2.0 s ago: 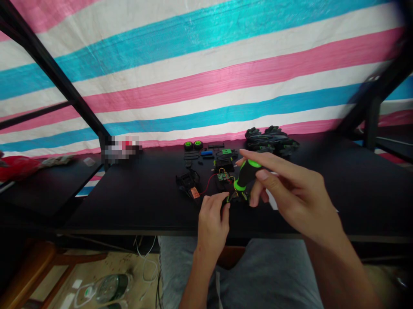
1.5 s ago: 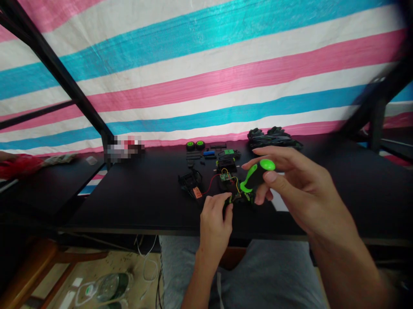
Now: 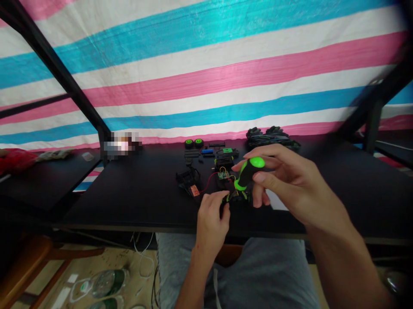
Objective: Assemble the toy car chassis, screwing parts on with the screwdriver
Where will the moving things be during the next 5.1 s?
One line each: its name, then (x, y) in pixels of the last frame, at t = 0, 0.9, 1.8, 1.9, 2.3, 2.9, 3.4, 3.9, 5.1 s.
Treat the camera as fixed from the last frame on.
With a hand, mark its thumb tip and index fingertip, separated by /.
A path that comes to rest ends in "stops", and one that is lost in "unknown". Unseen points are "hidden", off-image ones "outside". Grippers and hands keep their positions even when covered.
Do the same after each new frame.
green and black screwdriver: (246, 176) (247, 177) (251, 176) (252, 176) (255, 178) (253, 181) (253, 180) (252, 178) (247, 176)
right hand: (248, 174)/(245, 160) (249, 174)/(240, 158) (262, 170)/(249, 154) (264, 169)/(250, 155) (261, 173)/(254, 160) (260, 180)/(252, 165) (260, 180)/(251, 162) (265, 175)/(254, 157) (258, 168)/(244, 154)

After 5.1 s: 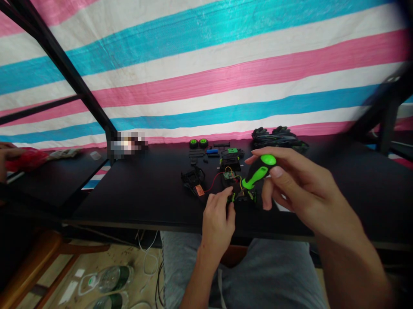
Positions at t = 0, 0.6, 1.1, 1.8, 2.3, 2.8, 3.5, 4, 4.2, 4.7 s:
right hand: (266, 168)/(251, 154) (251, 174)/(257, 164) (255, 167)/(248, 151) (258, 167)/(250, 149) (260, 166)/(251, 148) (263, 165)/(255, 146) (264, 163)/(254, 146) (262, 163)/(253, 148) (262, 165)/(254, 150) (264, 169)/(254, 152)

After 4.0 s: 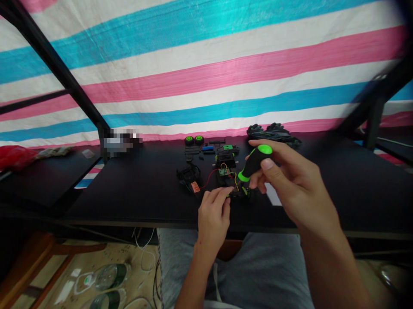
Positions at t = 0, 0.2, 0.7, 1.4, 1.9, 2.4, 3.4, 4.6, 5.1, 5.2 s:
green and black screwdriver: (251, 167) (250, 166) (252, 170) (252, 168) (246, 168) (244, 168) (242, 166) (245, 162) stops
left hand: (226, 199)/(234, 189) (226, 199)/(234, 189) (226, 199)/(235, 190) (227, 199)/(235, 188) (229, 196)/(235, 190) (231, 191)/(236, 189) (234, 186)/(238, 189) stops
right hand: (256, 160)/(247, 145) (256, 161)/(248, 147) (257, 165)/(248, 149) (258, 161)/(250, 147) (252, 163)/(243, 143) (241, 166)/(239, 148) (244, 162)/(239, 140) (238, 163)/(240, 145) (235, 170)/(239, 150) (235, 168)/(238, 147)

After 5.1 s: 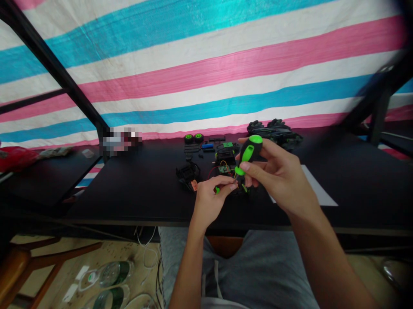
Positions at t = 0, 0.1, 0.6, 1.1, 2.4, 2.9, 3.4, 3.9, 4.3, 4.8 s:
left hand: (237, 185)/(239, 185) (237, 185)/(238, 185) (237, 185)/(239, 184) (228, 188)/(232, 183) (236, 183)/(238, 188) (222, 180)/(228, 181) (228, 197)/(233, 183) (227, 195)/(234, 186) stops
right hand: (234, 168)/(237, 147) (234, 166)/(236, 144) (234, 166)/(239, 144) (237, 163)/(240, 143) (239, 158)/(241, 140) (240, 161)/(241, 141) stops

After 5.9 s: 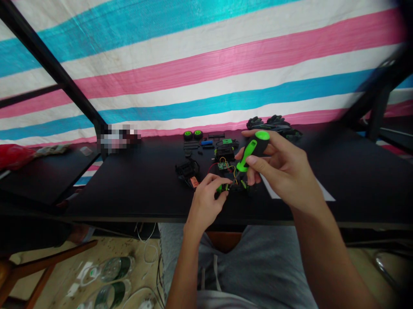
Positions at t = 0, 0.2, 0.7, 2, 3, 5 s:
green and black screwdriver: (250, 154) (250, 155) (252, 155) outside outside (272, 179)
left hand: (226, 192)/(233, 185) (226, 192)/(233, 185) (226, 193)/(233, 185) (283, 172)/(281, 175) (291, 193)/(281, 164) (199, 196)/(195, 188)
right hand: (242, 158)/(242, 136) (241, 158)/(242, 137) (244, 157)/(244, 135) (412, 174)/outside (397, 178)/outside (267, 189)/(274, 180)

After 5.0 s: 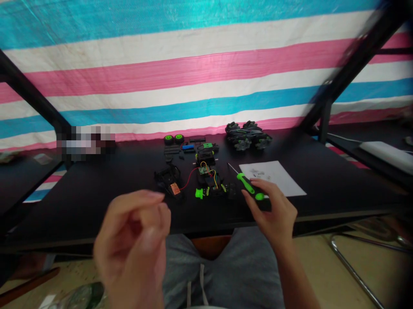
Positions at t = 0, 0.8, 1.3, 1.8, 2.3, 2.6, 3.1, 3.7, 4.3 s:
green and black screwdriver: (247, 185) (249, 192) (245, 193) (243, 189) stops
black plastic chassis cover with yellow wires: (212, 190) (212, 190) (212, 190) (215, 189) (215, 188) (214, 188) (214, 181) (211, 167) (213, 162)
left hand: (173, 209)/(169, 200) (206, 185)/(208, 193) (205, 189)/(207, 187) (211, 197)/(211, 181) (212, 197)/(212, 181) (212, 195)/(211, 182) (211, 190)/(210, 177) (205, 175)/(207, 166) (207, 168)/(210, 160)
right hand: (245, 193)/(250, 183) (240, 199)/(242, 194) (243, 202)/(246, 194) (220, 189)/(214, 176) (224, 191)/(214, 179) (224, 189)/(214, 180) (226, 182)/(217, 176) (219, 167)/(214, 166) (220, 163)/(216, 161)

